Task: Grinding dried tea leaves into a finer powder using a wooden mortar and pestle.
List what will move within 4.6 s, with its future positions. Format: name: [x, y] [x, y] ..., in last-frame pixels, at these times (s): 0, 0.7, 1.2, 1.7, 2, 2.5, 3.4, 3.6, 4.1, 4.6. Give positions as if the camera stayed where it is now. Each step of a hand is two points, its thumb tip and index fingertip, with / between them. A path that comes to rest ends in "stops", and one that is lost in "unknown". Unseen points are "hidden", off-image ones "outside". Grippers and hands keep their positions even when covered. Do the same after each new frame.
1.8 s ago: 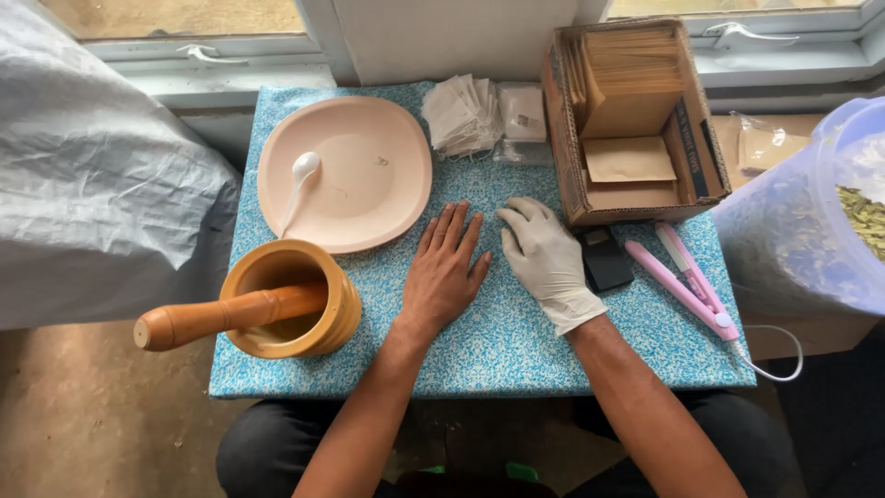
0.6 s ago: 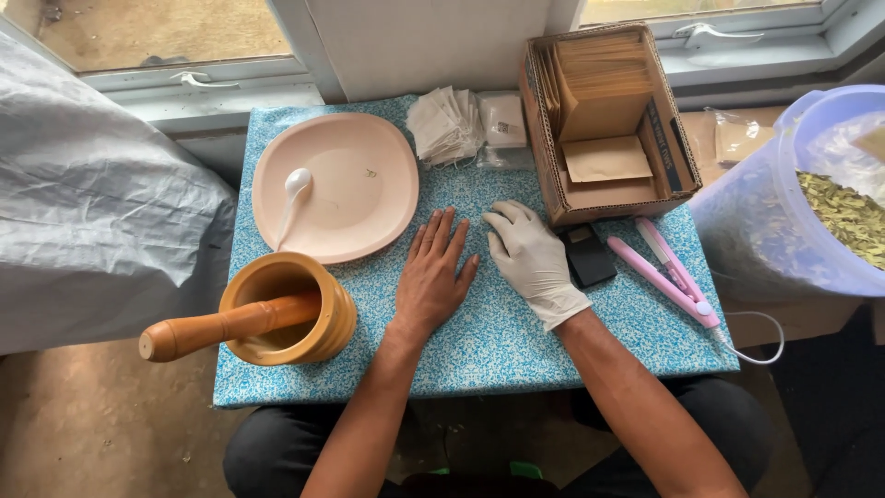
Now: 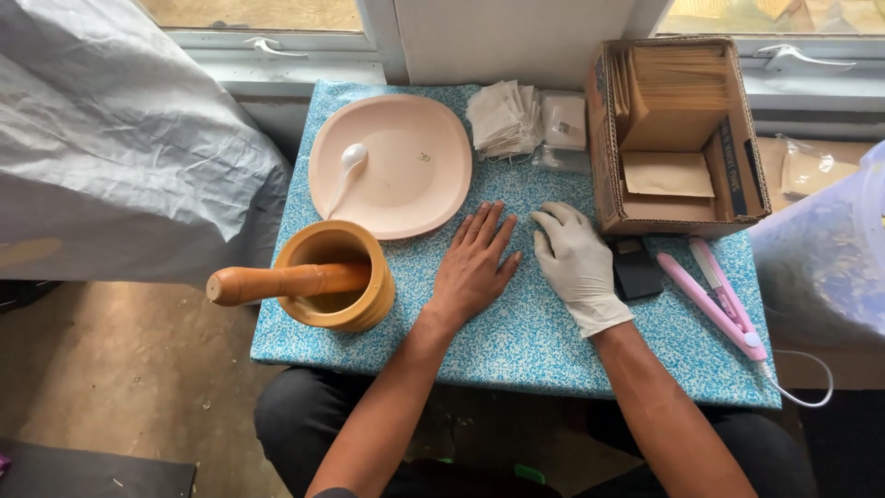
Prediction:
wooden mortar: [335, 278] [335, 278] [335, 278] [338, 279] [338, 276] [424, 267] [498, 231] stops
wooden pestle: [288, 282] [288, 282] [288, 282] [292, 282] [293, 281] [385, 265] [470, 220] [469, 215] [467, 210] [463, 211]
left hand: [522, 254]/[514, 217] [521, 274]/[517, 236] [365, 378]/[354, 396] [391, 317]/[277, 271] [388, 311]/[289, 270] [470, 316]/[395, 253] [531, 280]/[462, 204] [529, 279]/[466, 200] [524, 282]/[472, 203] [516, 287]/[467, 202]
right hand: [538, 231]/[535, 211] [539, 232]/[535, 211] [542, 232]/[536, 214] [539, 231]/[536, 214] [539, 232]/[537, 214] [539, 232]/[537, 214] [553, 228]/[536, 216] [553, 227]/[536, 217] [550, 218]/[536, 213] [537, 224]/[532, 211]

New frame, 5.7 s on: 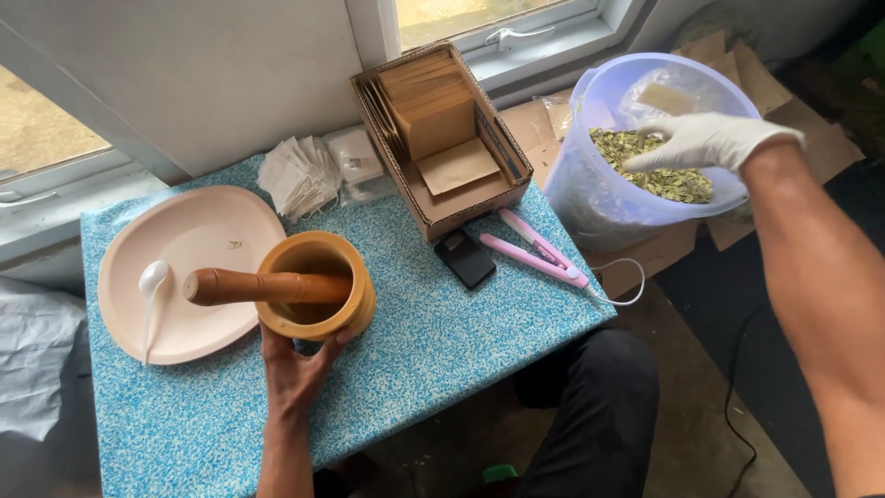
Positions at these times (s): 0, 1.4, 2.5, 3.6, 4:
left hand: [344, 332]/[285, 278] [262, 330]/[229, 271] [263, 283]/[243, 262] stops
right hand: [625, 165]/[635, 129] [632, 194]/[629, 149] [657, 189]/[649, 146] [651, 160]/[671, 114] [652, 156]/[657, 124]

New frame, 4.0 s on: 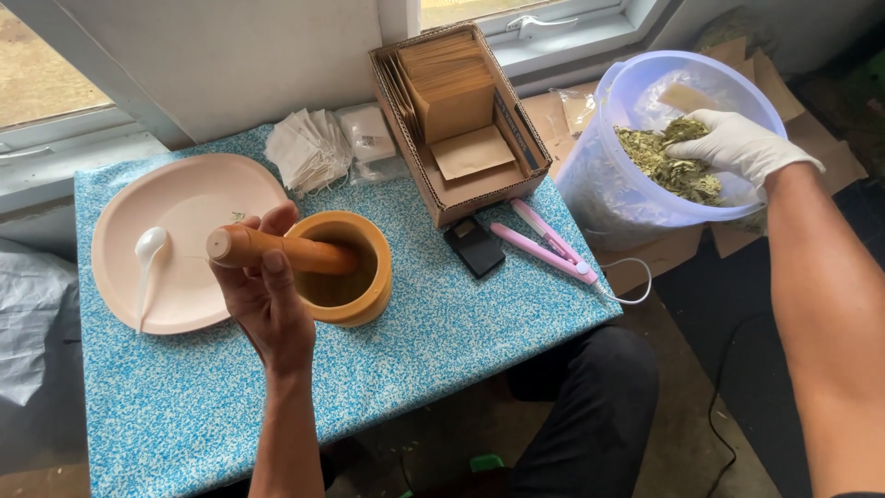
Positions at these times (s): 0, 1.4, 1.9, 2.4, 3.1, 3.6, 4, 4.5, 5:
wooden pestle: [283, 253] [214, 260] [165, 267] [118, 296] [118, 292] [128, 287] [139, 287] [149, 287] [185, 285]
handful of dried tea leaves: [684, 133] hidden hidden [554, 72] [329, 247] [335, 264] [335, 272] stops
left hand: [271, 254]/[252, 228] [174, 271]/[161, 239] [91, 286]/[80, 263] [83, 303]/[70, 316] [92, 296]/[84, 310] [106, 289]/[90, 300] [122, 285]/[104, 296] [131, 283]/[111, 296] [177, 302]/[146, 318]

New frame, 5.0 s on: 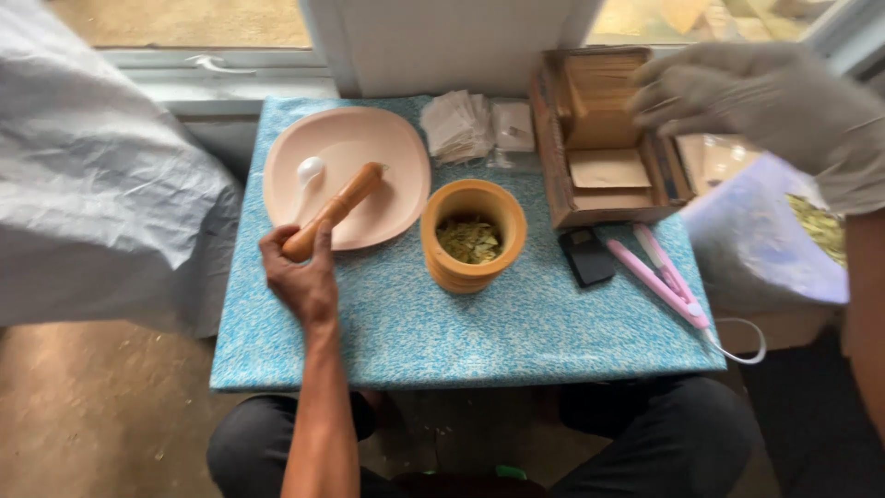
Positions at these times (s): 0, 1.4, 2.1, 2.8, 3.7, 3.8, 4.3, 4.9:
small pinch of dried tea leaves: hidden hidden [814, 196] [840, 215] [474, 216] [464, 226] hidden hidden
left hand: [323, 224]/[297, 229] [338, 231]/[310, 237] [322, 230]/[280, 220] [470, 291]/[389, 218] [502, 286]/[406, 194] [502, 285]/[406, 194] [504, 286]/[413, 195] [500, 282]/[432, 193]
right hand: [672, 79]/[643, 89] [776, 211]/[772, 197] [797, 212]/[806, 193] [825, 206]/[826, 200] [465, 222]/[455, 214] [456, 230]/[448, 222] [450, 219]/[445, 222] [464, 226]/[448, 213]

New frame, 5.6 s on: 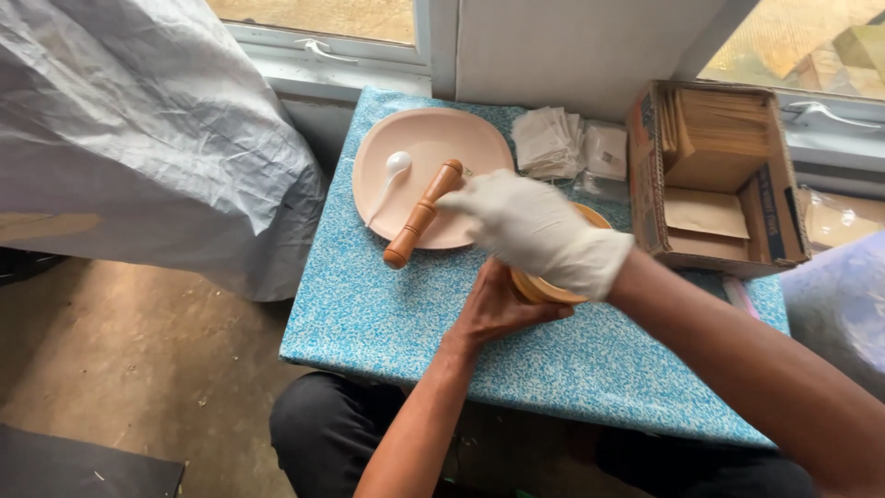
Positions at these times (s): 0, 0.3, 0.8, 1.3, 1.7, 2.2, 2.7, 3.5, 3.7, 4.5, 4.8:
wooden pestle: [423, 213] [427, 210] [425, 160] [670, 186] [581, 232] [587, 249] [566, 240] [592, 234] [571, 235] [561, 233] [613, 224]
left hand: [576, 314]/[539, 225] [557, 305]/[523, 221] [566, 317]/[532, 223] [568, 311]/[536, 216] [581, 317]/[537, 213] stops
right hand: [468, 224]/[438, 205] [392, 258]/[394, 253] [409, 150]/[426, 148] [730, 136]/[715, 101] [576, 174]/[566, 194] [591, 212]/[581, 229] [563, 204]/[557, 223] [606, 199]/[592, 221] [575, 207]/[562, 227] [561, 203]/[553, 225] [612, 191]/[595, 210]

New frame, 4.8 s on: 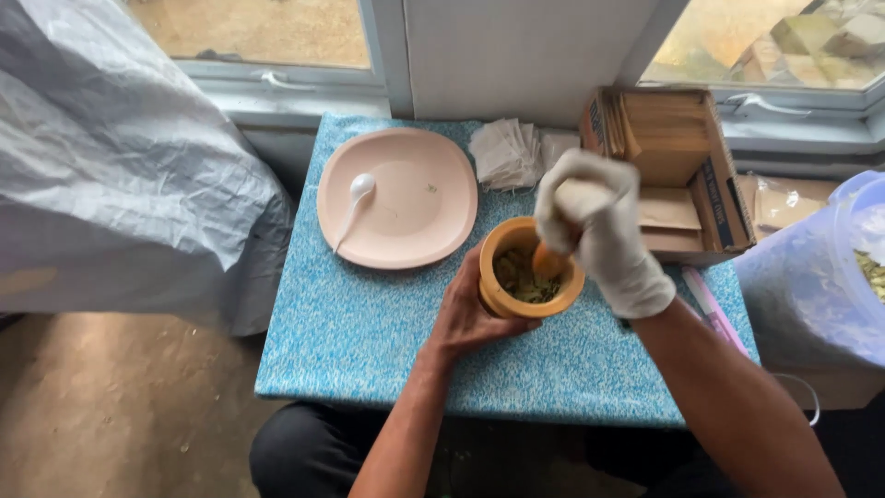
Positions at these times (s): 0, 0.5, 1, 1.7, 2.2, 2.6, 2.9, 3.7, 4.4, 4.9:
wooden pestle: [564, 232] [551, 235] [565, 247] [547, 233] [574, 256] [535, 246] [534, 253] [517, 258] [561, 247] [539, 249]
left hand: [547, 329]/[504, 235] [545, 330]/[502, 236] [546, 326]/[501, 234] [550, 327]/[504, 233] [548, 327]/[500, 231] [549, 328]/[501, 230] [547, 329]/[498, 231] [545, 328]/[497, 230] [546, 327]/[485, 221] [548, 327]/[502, 230]
right hand: [556, 203]/[543, 221] [553, 189]/[539, 208] [569, 207]/[552, 224] [542, 205]/[528, 225] [569, 213]/[558, 235] [521, 219]/[515, 238] [535, 217]/[521, 241] [495, 235]/[490, 257] [569, 196]/[556, 220] [535, 219]/[528, 240]

